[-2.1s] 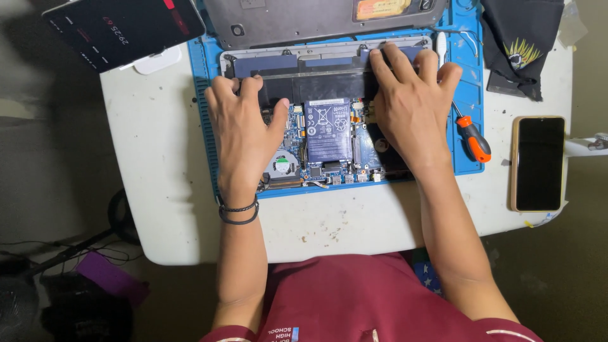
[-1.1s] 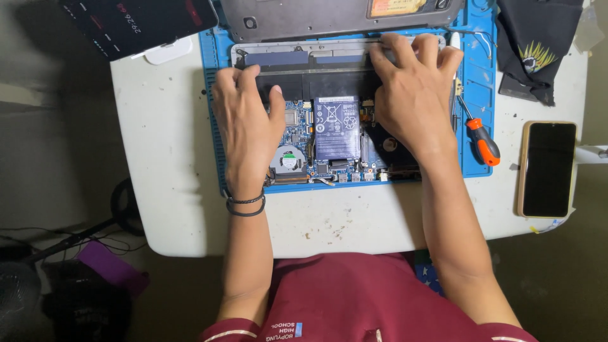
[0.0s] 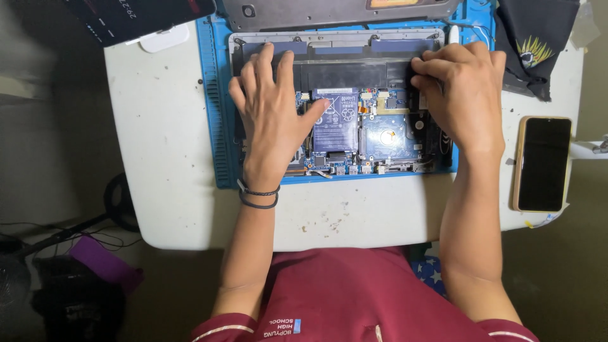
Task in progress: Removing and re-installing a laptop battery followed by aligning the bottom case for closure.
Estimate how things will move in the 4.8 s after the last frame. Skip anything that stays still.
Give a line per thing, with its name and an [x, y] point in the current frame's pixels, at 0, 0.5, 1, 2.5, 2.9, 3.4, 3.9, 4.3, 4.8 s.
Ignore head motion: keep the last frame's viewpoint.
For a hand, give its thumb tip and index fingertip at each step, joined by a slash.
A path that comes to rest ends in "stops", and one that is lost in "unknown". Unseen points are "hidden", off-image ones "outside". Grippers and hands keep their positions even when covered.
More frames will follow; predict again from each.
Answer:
black precision screwdriver with blue cap: [457, 92] [457, 92] [457, 92] [457, 92] [458, 88] [458, 85] [463, 86] [463, 84] [476, 80]
white and black toothbrush: [454, 36] [454, 36] [454, 36] [454, 36] [454, 36] [454, 36] [454, 36] [454, 36] [454, 81]
left hand: [326, 99]/[289, 58] [326, 102]/[292, 59] [262, 106]/[231, 92] [293, 91]/[265, 70] [350, 105]/[352, 81] [398, 129]/[393, 76] [415, 125]/[412, 79] [430, 101]/[454, 70] [423, 81]/[440, 44]
right hand: [415, 76]/[413, 64] [397, 81]/[402, 63] [382, 84]/[396, 66] [342, 124]/[359, 82] [458, 84]/[454, 79] [449, 99]/[458, 104] [448, 99]/[456, 106] [461, 96]/[458, 107] [473, 89]/[470, 103]

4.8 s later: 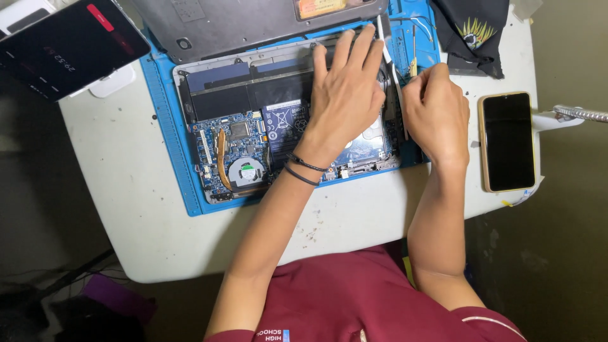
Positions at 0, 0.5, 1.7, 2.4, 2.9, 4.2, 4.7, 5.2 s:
black precision screwdriver with blue cap: [413, 74] [397, 68] [315, 101] [294, 113] [306, 101] [313, 106] [258, 114] [243, 116]
white and black toothbrush: [393, 78] [385, 58] [357, 38] stops
left hand: [372, 80]/[380, 42] [367, 83]/[374, 40] [310, 100]/[309, 94] [257, 118]/[257, 106] [232, 112]/[238, 114] [209, 117]/[232, 100] [216, 125]/[240, 112] [217, 128]/[239, 112]
right hand: [422, 80]/[423, 93] [403, 70]/[407, 77] [318, 105]/[318, 98] [306, 110]/[301, 104] [337, 104]/[354, 98] [351, 100]/[371, 93] [286, 106]/[308, 98] [267, 113]/[291, 98]

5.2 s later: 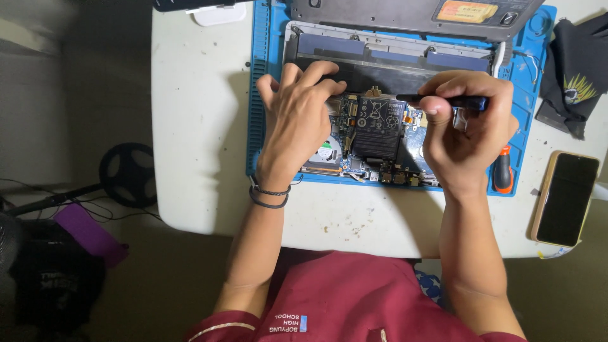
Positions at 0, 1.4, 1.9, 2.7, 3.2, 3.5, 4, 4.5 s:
black precision screwdriver with blue cap: [407, 98] [452, 98] [451, 100] [405, 94] [392, 92] [374, 83] [367, 78] [402, 76]
left hand: [312, 99]/[340, 91] [346, 94]/[348, 95] [349, 97]/[351, 98] [312, 101]/[342, 93] [309, 99]/[339, 92] [317, 100]/[337, 91] [297, 115]/[329, 95] [314, 111]/[337, 91]
right hand: [431, 103]/[451, 96] [531, 94]/[541, 95] [521, 99]/[530, 96] [442, 90]/[458, 88] [422, 95]/[437, 86] [379, 69]/[419, 48] [391, 59]/[391, 25] [382, 66]/[399, 45]

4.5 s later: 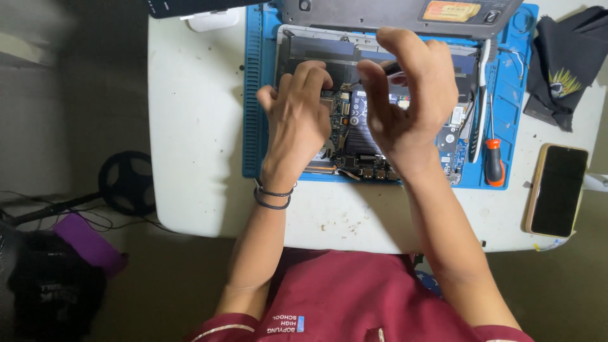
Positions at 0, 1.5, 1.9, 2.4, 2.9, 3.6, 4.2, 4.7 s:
black precision screwdriver with blue cap: [388, 70] [498, 99] [513, 99] [500, 102] hidden hidden hidden hidden
gray laptop bottom cover: [397, 16] [397, 16] [397, 16] [397, 16] [400, 11] [407, 9] [422, 64] [435, 104]
left hand: [307, 110]/[329, 90] [332, 81]/[337, 59] [307, 67]/[302, 43] [300, 49]/[281, 22] [293, 33]/[277, 7] [300, 41]/[287, 3] [288, 82]/[241, 104] [291, 121]/[262, 131]
right hand: [368, 61]/[383, 40] [496, 108]/[502, 103] [504, 100]/[511, 101] [496, 105]/[503, 114] [496, 57]/[507, 43] [508, 28]/[517, 32] [515, 92]/[519, 102] outside/[582, 80]

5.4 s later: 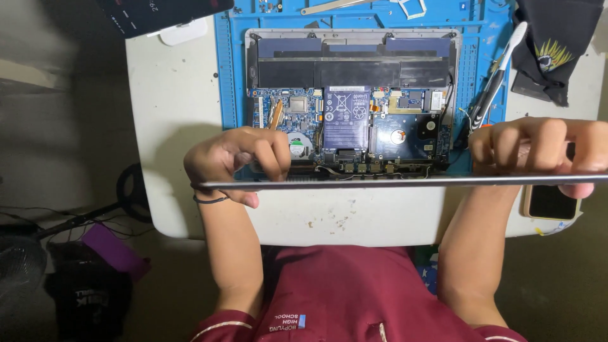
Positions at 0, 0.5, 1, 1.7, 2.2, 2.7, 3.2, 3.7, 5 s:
gray laptop bottom cover: [399, 181] [395, 188] [379, 197] [382, 180] [389, 171] [383, 171] [384, 172] [381, 171] [377, 173]
thin black and white cable: [448, 101] [448, 101] [448, 101] [448, 101] [448, 101] [448, 101] [448, 103] [448, 101] [455, 114]
left hand: [254, 206]/[272, 184] [235, 165]/[268, 164] [282, 195]/[317, 188] [293, 207]/[313, 201] [293, 206]/[312, 198] [294, 211]/[309, 203] [293, 210]/[311, 201] stops
right hand: [591, 190]/[585, 185] [560, 201]/[568, 190] [570, 207]/[568, 205] [600, 152]/[539, 158] [463, 112]/[476, 105] [467, 108]/[465, 110] [452, 105]/[446, 103] [454, 107]/[454, 97] [461, 103]/[465, 91]

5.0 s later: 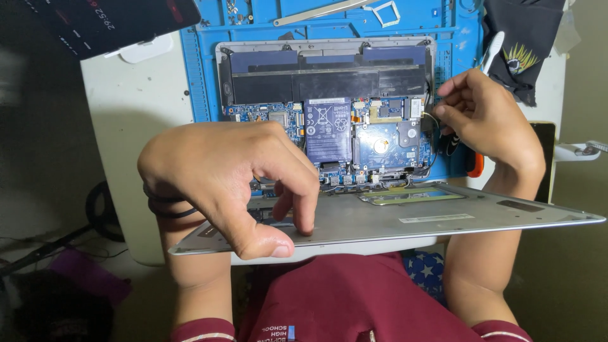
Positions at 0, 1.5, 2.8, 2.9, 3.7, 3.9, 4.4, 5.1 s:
gray laptop bottom cover: [375, 219] [371, 215] [368, 227] stops
thin black and white cable: [434, 120] [426, 115] [428, 110] [428, 110] [430, 112] [431, 112] [431, 108] [420, 115]
right hand: [440, 109]/[442, 98] [432, 116]/[433, 122] [429, 103]/[430, 111] [431, 103]/[430, 113] [428, 105]/[426, 108] [427, 105]/[428, 109] [440, 106]/[442, 87] [423, 120]/[423, 113]

